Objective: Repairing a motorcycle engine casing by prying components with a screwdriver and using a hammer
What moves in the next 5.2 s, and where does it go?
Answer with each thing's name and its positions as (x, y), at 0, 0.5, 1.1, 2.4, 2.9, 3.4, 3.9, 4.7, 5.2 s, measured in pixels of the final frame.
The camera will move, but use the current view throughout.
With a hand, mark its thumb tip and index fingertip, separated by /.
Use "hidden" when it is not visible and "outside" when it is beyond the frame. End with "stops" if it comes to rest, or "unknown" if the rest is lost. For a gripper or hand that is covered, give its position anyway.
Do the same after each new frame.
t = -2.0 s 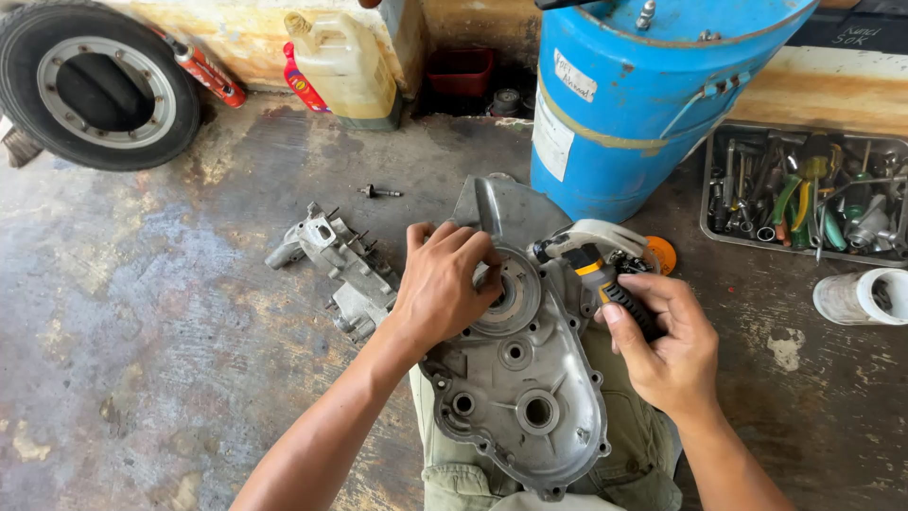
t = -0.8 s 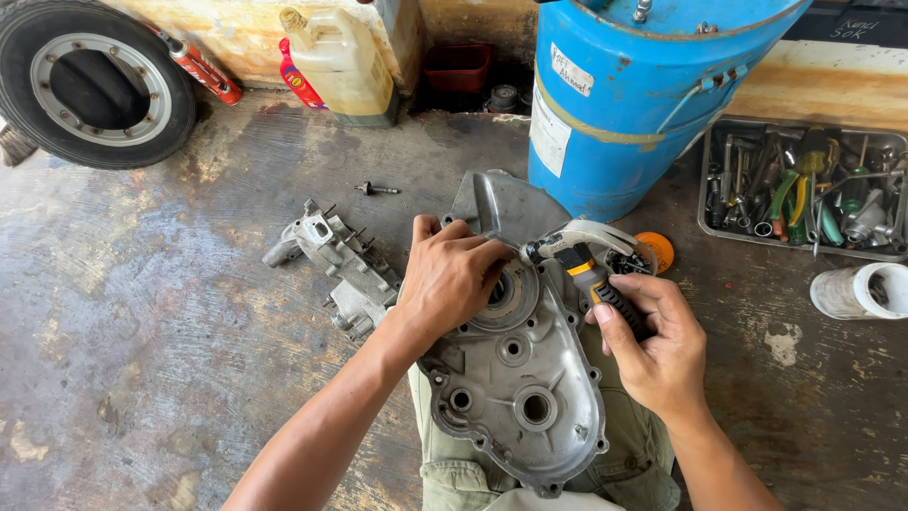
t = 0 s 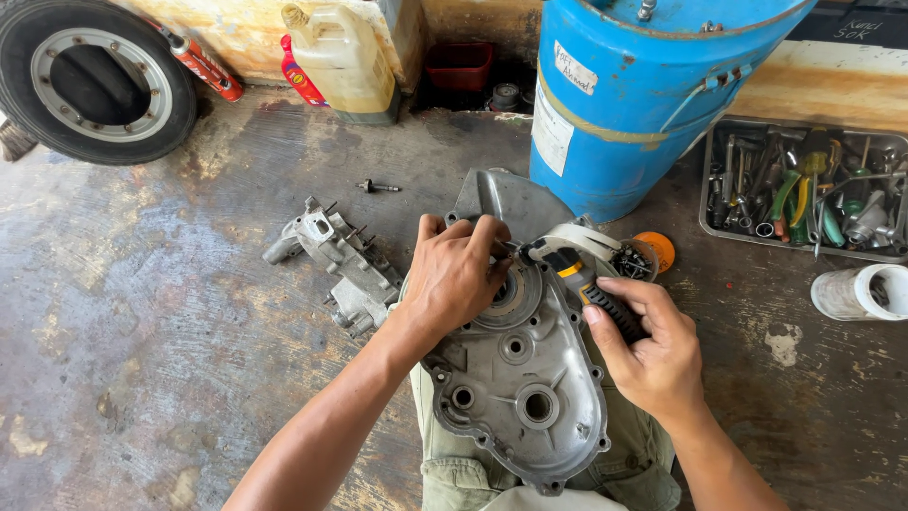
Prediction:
claw hammer with black and yellow handle: (579, 280) (563, 278) (569, 275) (560, 284) (583, 271) (556, 264) (560, 263) (557, 268) (590, 257)
left hand: (504, 260)/(500, 234) (500, 265)/(496, 229) (499, 259)/(490, 230) (461, 255)/(464, 219) (508, 259)/(507, 234) (485, 250)/(489, 225) (482, 249)/(485, 222) (479, 257)/(491, 239) (505, 257)/(499, 249)
right hand: (586, 312)/(598, 285) (573, 306)/(577, 288) (581, 312)/(597, 302) (573, 319)/(586, 303) (595, 307)/(610, 292) (573, 290)/(574, 273) (575, 290)/(579, 280) (571, 294)/(576, 283) (608, 288)/(614, 270)

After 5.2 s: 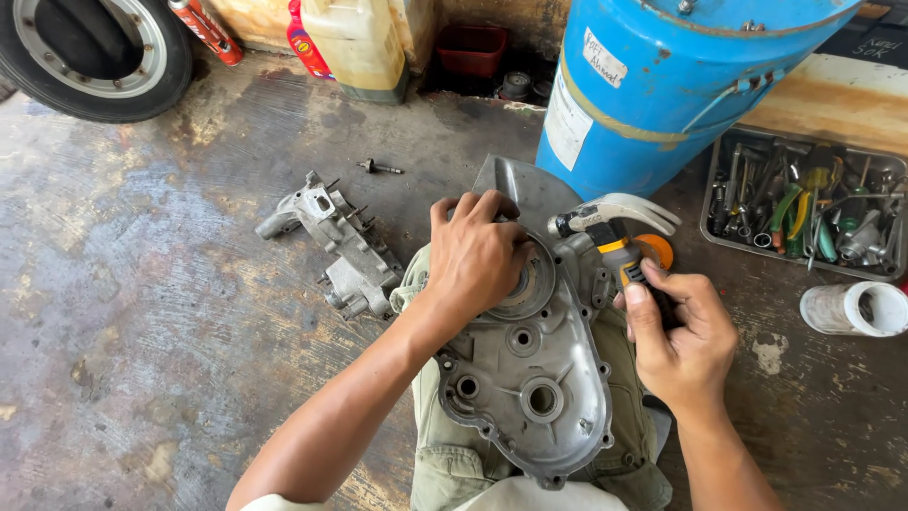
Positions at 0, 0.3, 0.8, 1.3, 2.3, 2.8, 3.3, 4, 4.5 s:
large grey engine casing half: (522, 336) (524, 333) (523, 334) (521, 334) (526, 338) (523, 335) (519, 309) (518, 327) (515, 334)
left hand: (525, 249)/(519, 241) (532, 245)/(523, 239) (532, 245)/(521, 242) (529, 245)/(520, 241) (541, 249)/(525, 246) (514, 231)/(517, 221) (503, 226)/(506, 217) (520, 255)/(523, 240) (526, 252)/(530, 242)
right hand: (636, 288)/(643, 271) (633, 288)/(637, 271) (633, 292)/(640, 275) (639, 295)/(645, 274) (639, 296)/(648, 278) (645, 293)/(654, 271) (645, 304)/(664, 277) (636, 308)/(655, 280) (636, 314)/(653, 288)

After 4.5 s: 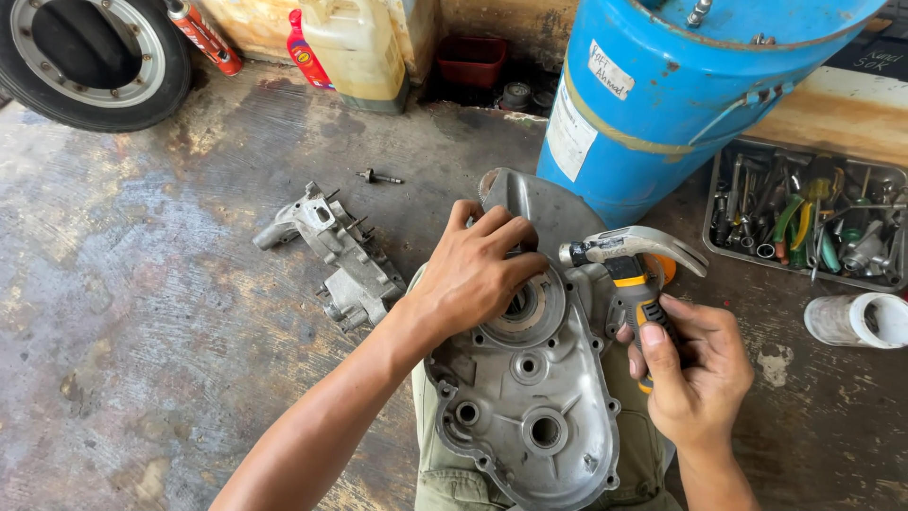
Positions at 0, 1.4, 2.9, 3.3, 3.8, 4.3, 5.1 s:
claw hammer with black and yellow handle: (634, 291) (631, 296) (630, 293) (633, 295) (666, 287) (833, 304) (763, 320)
large grey engine casing half: (525, 358) (520, 357) (519, 357) (519, 357) (519, 353) (514, 299) (514, 299)
left hand: (536, 271)/(539, 261) (526, 270)/(535, 260) (529, 271)/(537, 259) (528, 264)/(529, 255) (580, 275)/(594, 263) (788, 310)/(775, 302) (741, 293)/(726, 297)
right hand: (650, 337)/(669, 310) (646, 340)/(666, 315) (645, 337)/(665, 312) (648, 339)/(668, 313) (674, 337)/(692, 306) (781, 332)/(783, 320) (734, 321)/(739, 324)

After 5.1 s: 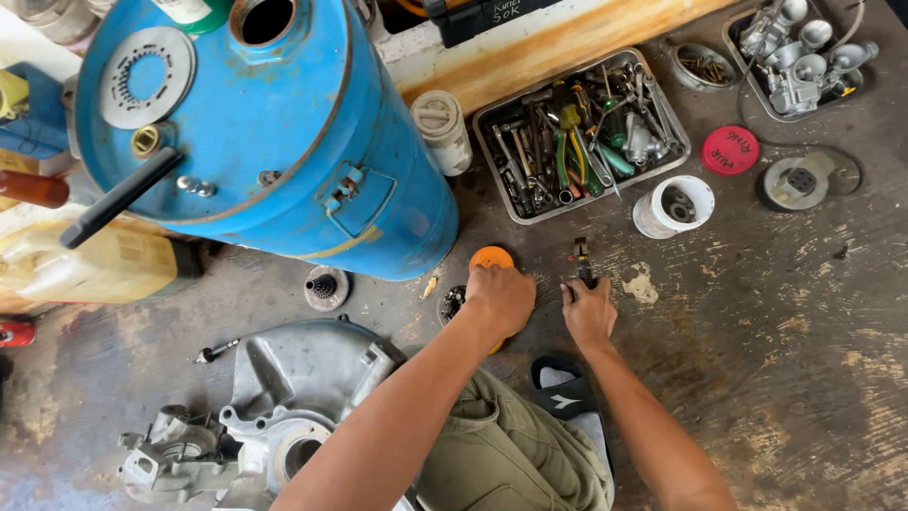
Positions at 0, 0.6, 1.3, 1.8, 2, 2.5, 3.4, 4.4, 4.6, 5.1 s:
claw hammer with black and yellow handle: (585, 271) (592, 272) (583, 278) (585, 286) (587, 286) (547, 294) (575, 298) (537, 312) (492, 338) (492, 338)
yellow-handled screwdriver: (497, 346) (497, 346) (497, 346) (497, 346) (497, 346) (497, 346) (504, 335) (425, 324) (419, 332) (248, 467)
left hand: (513, 298)/(508, 306) (509, 298)/(509, 299) (532, 304)/(532, 275) (517, 285)/(516, 275) (498, 288)/(497, 274) (483, 298)/(486, 301) (491, 343)/(500, 294) (432, 333)/(433, 293) (427, 346)/(423, 309) (121, 420)/(114, 384)
right hand: (564, 287)/(570, 286) (578, 298)/(576, 280) (575, 315)/(575, 285) (573, 308)/(583, 281) (575, 315)/(573, 292) (532, 326)/(532, 317) (542, 333)/(541, 321) (516, 342)/(528, 316) (498, 319)/(488, 302) (284, 451)/(268, 375)

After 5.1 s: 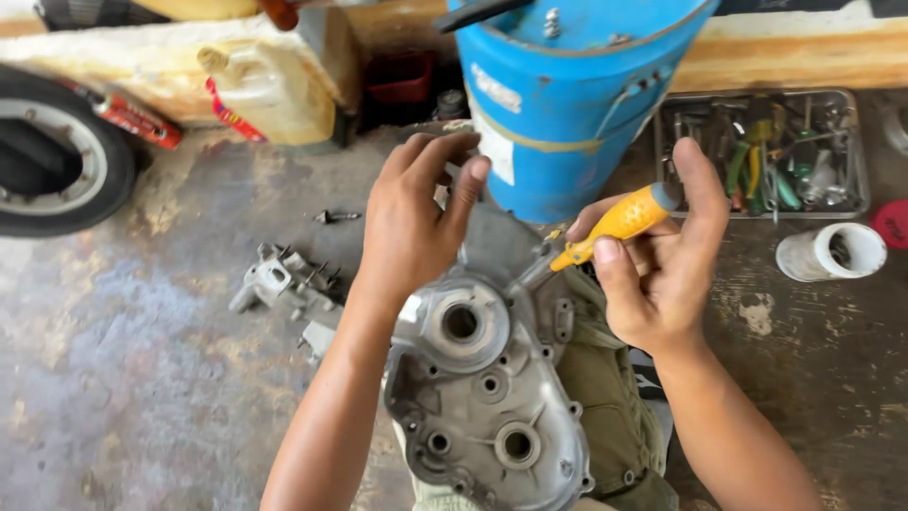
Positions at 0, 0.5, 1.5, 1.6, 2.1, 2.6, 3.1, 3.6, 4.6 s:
yellow-handled screwdriver: (603, 234) (474, 253) (464, 245) (467, 241) (474, 248) (466, 247) (485, 246) (478, 247) (478, 249)
large grey engine casing half: (490, 369) (474, 372) stops
left hand: (486, 167)/(474, 142) (424, 213)/(412, 202) (413, 212)/(408, 198) (413, 213)/(408, 198) (418, 216)/(412, 202) (411, 213)/(409, 199) stops
right hand: (604, 244)/(686, 154) (482, 263)/(498, 195) (480, 195)/(472, 224) (486, 199)/(475, 229) (499, 201)/(477, 229) (486, 198)/(468, 225) (495, 237)/(492, 252) (486, 203)/(480, 229) (466, 254)/(487, 208)

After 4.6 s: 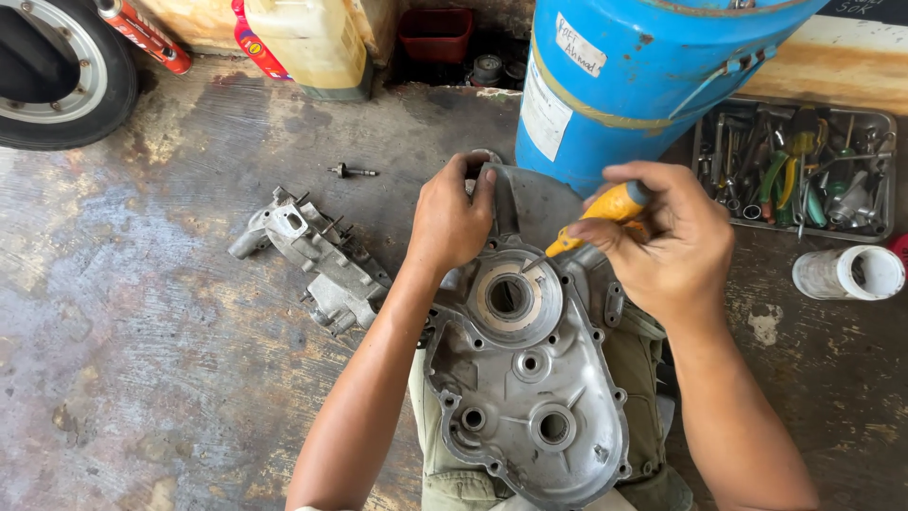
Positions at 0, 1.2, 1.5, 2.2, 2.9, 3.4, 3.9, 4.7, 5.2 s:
yellow-handled screwdriver: (593, 221) (642, 222) (703, 231) (630, 277) (615, 263) (614, 246) (614, 252) (583, 225) (616, 250)
right hand: (571, 225)/(613, 177) (668, 214)/(694, 172) (768, 245)/(775, 198) (596, 293)/(672, 251) (576, 287)/(648, 234) (577, 258)/(637, 216) (574, 249)/(632, 230) (557, 259)/(585, 198) (585, 264)/(631, 224)

